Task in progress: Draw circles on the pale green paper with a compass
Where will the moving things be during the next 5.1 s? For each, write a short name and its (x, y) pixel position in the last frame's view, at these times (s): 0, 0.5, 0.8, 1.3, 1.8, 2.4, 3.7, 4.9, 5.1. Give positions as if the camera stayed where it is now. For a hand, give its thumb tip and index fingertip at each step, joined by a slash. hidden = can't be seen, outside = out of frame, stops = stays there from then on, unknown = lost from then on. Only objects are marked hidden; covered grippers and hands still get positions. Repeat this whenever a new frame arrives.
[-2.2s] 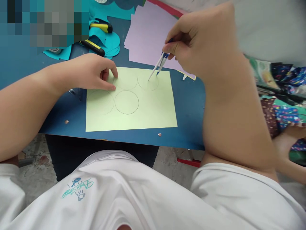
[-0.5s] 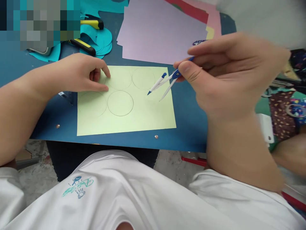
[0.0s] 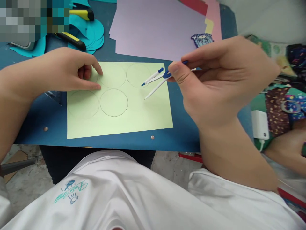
blue and white drawing compass: (160, 78) (158, 80) (158, 79) (158, 79) (157, 79) (157, 78) (153, 84) (146, 91) (145, 91)
right hand: (170, 59)/(174, 70) (168, 62)/(171, 72) (168, 62)/(171, 73) (164, 66)/(170, 75) (162, 67)/(163, 74) (161, 69)/(163, 72) (154, 79)/(159, 82) (149, 89)/(150, 85) (142, 89)/(147, 86)

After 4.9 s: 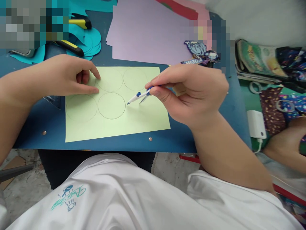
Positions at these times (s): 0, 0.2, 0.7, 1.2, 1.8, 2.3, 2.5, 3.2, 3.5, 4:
blue and white drawing compass: (142, 95) (141, 94) (139, 95) (138, 93) (138, 94) (137, 95) (137, 95) (148, 85) (149, 85) (142, 89)
right hand: (144, 93)/(146, 88) (138, 93)/(143, 90) (135, 92)/(138, 89) (141, 88)/(138, 86) (141, 89)/(136, 87) (141, 91)/(136, 87) (138, 92)/(135, 87) (148, 77)/(152, 82) (147, 77)/(155, 82) (150, 82)/(144, 82)

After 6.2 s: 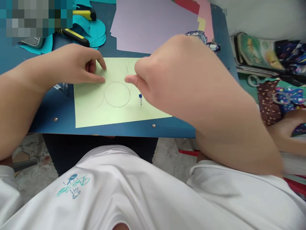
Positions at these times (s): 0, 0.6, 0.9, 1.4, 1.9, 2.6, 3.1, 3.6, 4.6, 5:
blue and white drawing compass: (141, 98) (142, 89) (145, 94) (158, 90) (154, 96) (158, 95) (162, 84) (162, 87) (148, 75) (151, 94)
left hand: (104, 80)/(102, 72) (118, 77)/(100, 69) (105, 82)/(103, 72) (104, 81)/(103, 73) (104, 80)/(103, 73) (104, 80)/(103, 73) (106, 80)/(104, 73) (103, 80)/(102, 73) (117, 82)/(103, 72) (117, 83)/(102, 72)
right hand: (136, 77)/(145, 90) (150, 78)/(169, 88) (155, 87)/(180, 96) (160, 88)/(187, 86) (154, 91)/(179, 90) (165, 96)/(195, 94) (169, 76)/(193, 77) (179, 83)/(203, 89) (150, 60)/(159, 80) (154, 86)/(176, 91)

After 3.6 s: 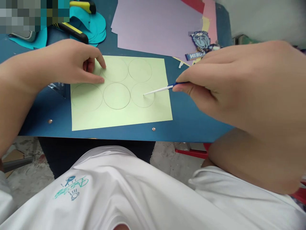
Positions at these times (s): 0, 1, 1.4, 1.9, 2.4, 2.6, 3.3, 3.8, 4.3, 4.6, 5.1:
blue and white drawing compass: (164, 89) (150, 76) (153, 96) (159, 78) (158, 94) (154, 92) (163, 68) (155, 75) (153, 76) (152, 79) (149, 73)
left hand: (102, 79)/(101, 71) (117, 82)/(102, 71) (117, 84)/(100, 70) (118, 86)/(101, 71) (111, 81)/(101, 70) (115, 79)/(99, 69) (102, 80)/(98, 70) stops
right hand: (183, 85)/(208, 94) (153, 59)/(161, 82) (157, 89)/(180, 94) (167, 67)/(162, 76) (159, 87)/(183, 91) (160, 81)/(176, 88) (147, 58)/(160, 72) (146, 62)/(156, 76) (145, 63)/(154, 79) (143, 69)/(152, 86) (131, 66)/(149, 85)

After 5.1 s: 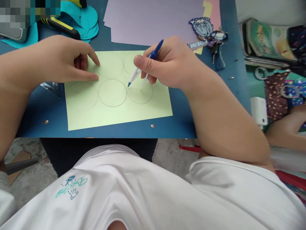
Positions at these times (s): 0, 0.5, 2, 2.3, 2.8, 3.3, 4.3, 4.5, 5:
blue and white drawing compass: (143, 68) (133, 57) (127, 71) (136, 69) (143, 60) (144, 55) (147, 52) stops
clear plastic set square: (53, 89) (53, 89) (42, 78) outside (84, 22) (104, 46) (108, 62) stops
left hand: (96, 76)/(94, 68) (106, 73)/(102, 68) (57, 84)/(52, 69) (63, 7)/(36, 1) (93, 49)/(83, 47) (111, 73)/(109, 39) (122, 74)/(117, 72) (121, 76)/(118, 71) (122, 79)/(114, 72)
right hand: (125, 61)/(144, 80) (116, 59)/(133, 68) (111, 67)/(126, 75) (115, 73)/(126, 71) (119, 72)/(139, 67) (120, 57)/(135, 62) (129, 39)/(128, 66) (128, 36)/(129, 65) (126, 34)/(129, 65)

